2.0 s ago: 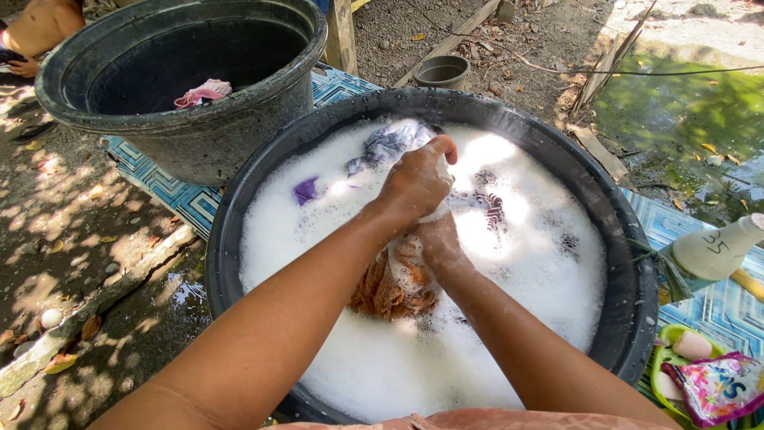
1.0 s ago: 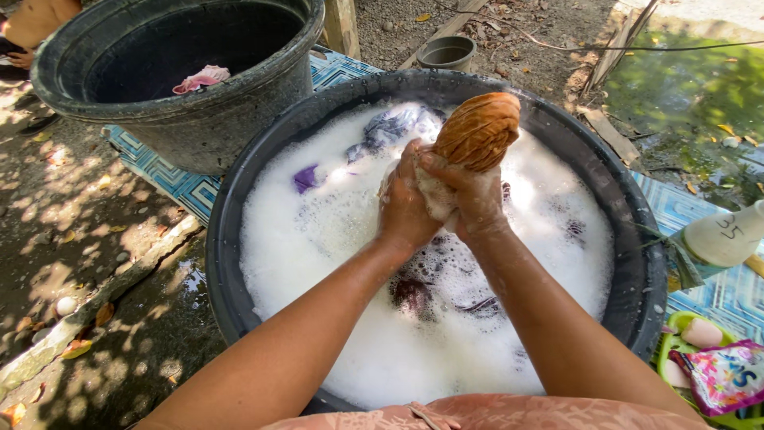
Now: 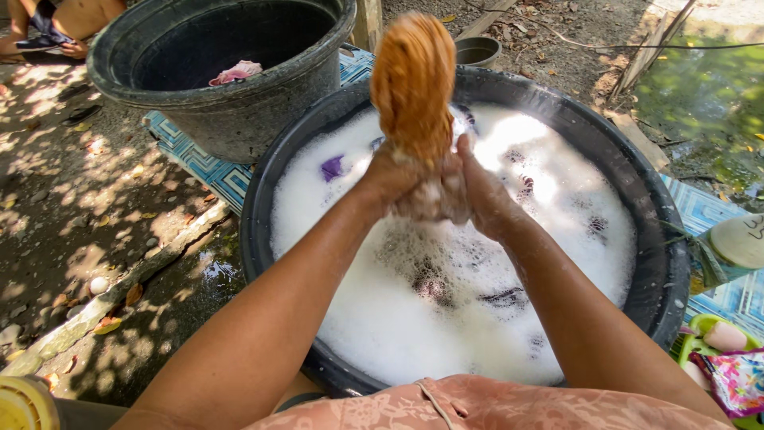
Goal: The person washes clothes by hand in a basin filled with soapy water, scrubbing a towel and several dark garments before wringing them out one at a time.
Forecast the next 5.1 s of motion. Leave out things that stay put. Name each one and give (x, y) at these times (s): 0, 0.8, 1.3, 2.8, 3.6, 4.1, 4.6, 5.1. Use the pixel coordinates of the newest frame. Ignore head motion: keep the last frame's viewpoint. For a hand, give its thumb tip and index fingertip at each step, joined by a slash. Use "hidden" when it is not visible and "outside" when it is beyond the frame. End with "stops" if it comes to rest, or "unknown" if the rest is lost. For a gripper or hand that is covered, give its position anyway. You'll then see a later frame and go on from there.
orange towel: (415, 107) (377, 128) (363, 88) (418, 89) (462, 127) (371, 93) (460, 126) (436, 113)
left hand: (450, 162)/(429, 144) (439, 157)/(434, 147) (418, 127)/(398, 117) (454, 147)/(438, 120) (516, 175)/(495, 145) (428, 132)/(417, 129) (464, 196)/(479, 174) (449, 187)/(448, 152)
right hand: (466, 134)/(417, 169) (458, 149)/(424, 153) (449, 160)/(480, 140) (460, 149)/(413, 164) (487, 141)/(474, 132) (446, 160)/(431, 149) (476, 199)/(379, 207) (411, 206)/(394, 208)

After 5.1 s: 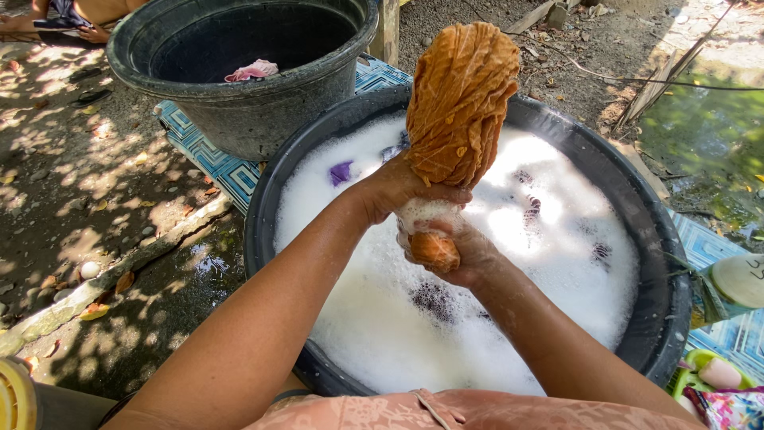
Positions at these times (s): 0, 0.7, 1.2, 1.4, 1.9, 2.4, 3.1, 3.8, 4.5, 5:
orange towel: (456, 125) (432, 138) (435, 139) (408, 133) (419, 101) (425, 112) (415, 122) (424, 147) (370, 164) (296, 51)
left hand: (464, 200)/(464, 165) (455, 193)/(443, 175) (465, 194)/(425, 171) (462, 195)/(440, 186) (446, 181)/(436, 160) (447, 196)/(437, 171) (447, 196)/(427, 173) (347, 179)/(389, 199) (336, 180)/(374, 192) (353, 183)/(372, 198)
right hand: (422, 215)/(405, 215) (419, 219)/(415, 211) (424, 205)/(425, 200) (413, 208)/(432, 192) (403, 230)/(418, 227) (401, 232)/(413, 233) (397, 231)/(410, 203) (433, 198)/(422, 174) (417, 209)/(391, 188) (366, 91)/(381, 88)

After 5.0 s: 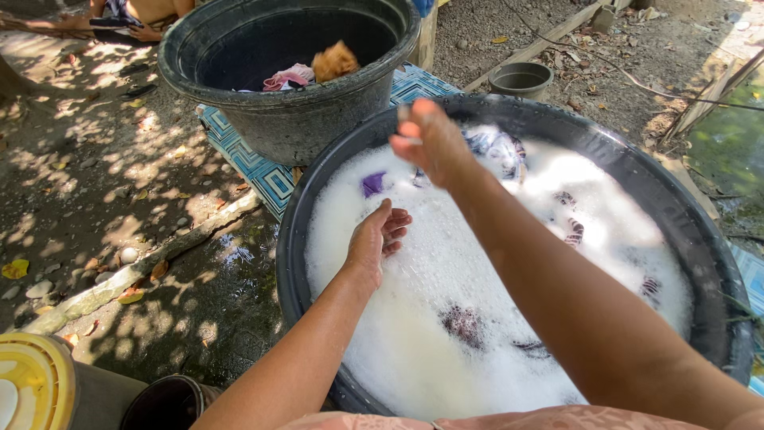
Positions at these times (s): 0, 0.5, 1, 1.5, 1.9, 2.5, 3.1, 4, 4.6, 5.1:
maroon and white striped garment: (462, 325) (462, 325) (462, 325) (462, 325) (462, 325) (432, 270) (450, 319) (472, 292) (465, 279) (434, 220)
left hand: (387, 200)/(404, 215) (422, 276)/(410, 248) (418, 266)/(414, 241) (420, 266)/(419, 229) (428, 271)/(425, 257) (382, 174)/(378, 173) (417, 254)/(417, 230) (427, 261)/(418, 232) (435, 245)/(434, 246) (445, 67)/(449, 53)
right hand: (406, 106)/(419, 101) (447, 256)/(445, 247) (468, 236)/(455, 236) (461, 219)/(450, 210) (468, 237)/(462, 232) (487, 215)/(482, 220) (438, 270)/(435, 249) (510, 234)/(518, 230) (452, 245)/(456, 234) (415, 264)/(422, 240)

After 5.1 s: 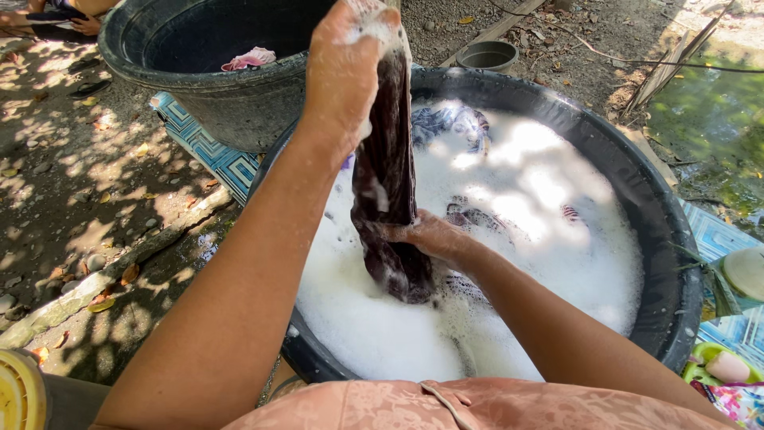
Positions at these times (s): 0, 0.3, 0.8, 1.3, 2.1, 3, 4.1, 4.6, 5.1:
maroon and white striped garment: (388, 179) (413, 185) (434, 229) (413, 222) (429, 246) (429, 224) (384, 169) (412, 209) (418, 223)
left hand: (392, 30)/(395, 17) (336, 72)/(338, 77) (418, 173)/(435, 175) (344, 179)/(336, 187) (401, 252)/(386, 248) (406, 211)/(394, 186) (339, 76)/(333, 77) (369, 182)/(369, 184) (403, 215)/(373, 191)
right hand: (384, 235)/(393, 215) (432, 188)/(436, 187) (385, 168)/(395, 161) (479, 173)/(486, 175) (417, 199)/(422, 181) (482, 205)/(487, 195) (455, 183)/(444, 192) (460, 191)/(456, 166) (443, 176)/(460, 178)

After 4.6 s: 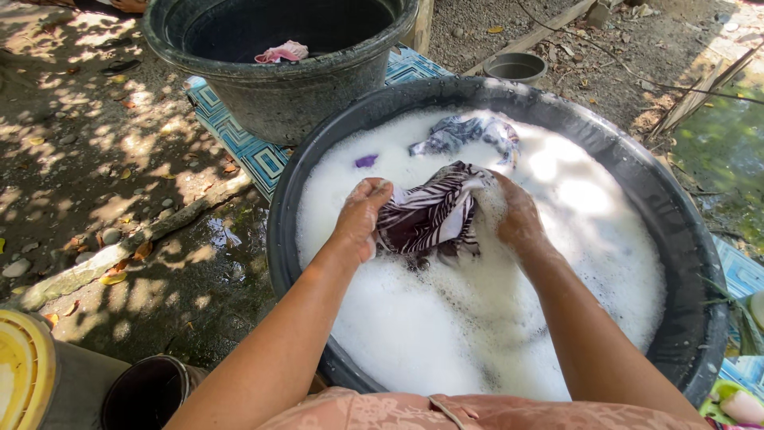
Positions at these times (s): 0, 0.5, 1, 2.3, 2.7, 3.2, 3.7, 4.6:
maroon and white striped garment: (430, 215) (435, 232) (431, 240) (432, 201) (454, 204) (447, 228) (472, 245) (472, 245)
gray garment with black trim: hidden hidden hidden hidden hidden hidden (419, 235) (472, 242)
left hand: (390, 185)/(389, 186) (421, 222)/(392, 194) (418, 249)/(399, 212) (374, 156)/(392, 168) (444, 256)/(427, 220) (434, 211)/(431, 201) (407, 211)/(417, 207) (430, 254)/(436, 230)
right hand: (481, 202)/(479, 176) (466, 185)/(481, 188) (433, 251)/(450, 222) (487, 168)/(493, 158) (538, 216)/(549, 203) (428, 161)/(427, 149) (390, 173)/(387, 166) (504, 201)/(514, 195)

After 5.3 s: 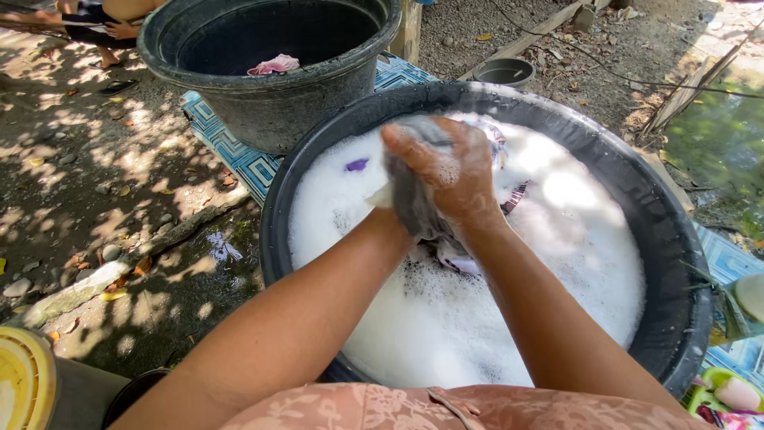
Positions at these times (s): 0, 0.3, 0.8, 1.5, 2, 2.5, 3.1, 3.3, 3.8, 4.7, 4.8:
gray garment with black trim: (414, 185) (447, 209) (462, 210) (425, 213) (430, 146) (452, 199) (430, 165) (438, 181) (476, 177) (446, 222) (451, 222)
left hand: (424, 132)/(457, 144) (440, 144)/(448, 152) (415, 214)/(407, 197) (418, 221)/(405, 206) (365, 47)/(388, 70) (428, 141)/(455, 161) (409, 85)/(407, 82) (392, 93)/(389, 96) (464, 188)/(462, 173) (437, 160)/(444, 185) (437, 151)/(441, 180)
right hand: (414, 138)/(415, 137) (459, 149)/(471, 154) (410, 227)/(421, 188) (427, 239)/(420, 175) (471, 179)/(467, 159) (455, 146)/(456, 144) (443, 184)/(441, 192) (480, 157)/(469, 164) (499, 114)/(497, 116) (448, 165)/(455, 168) (460, 172)/(470, 174)

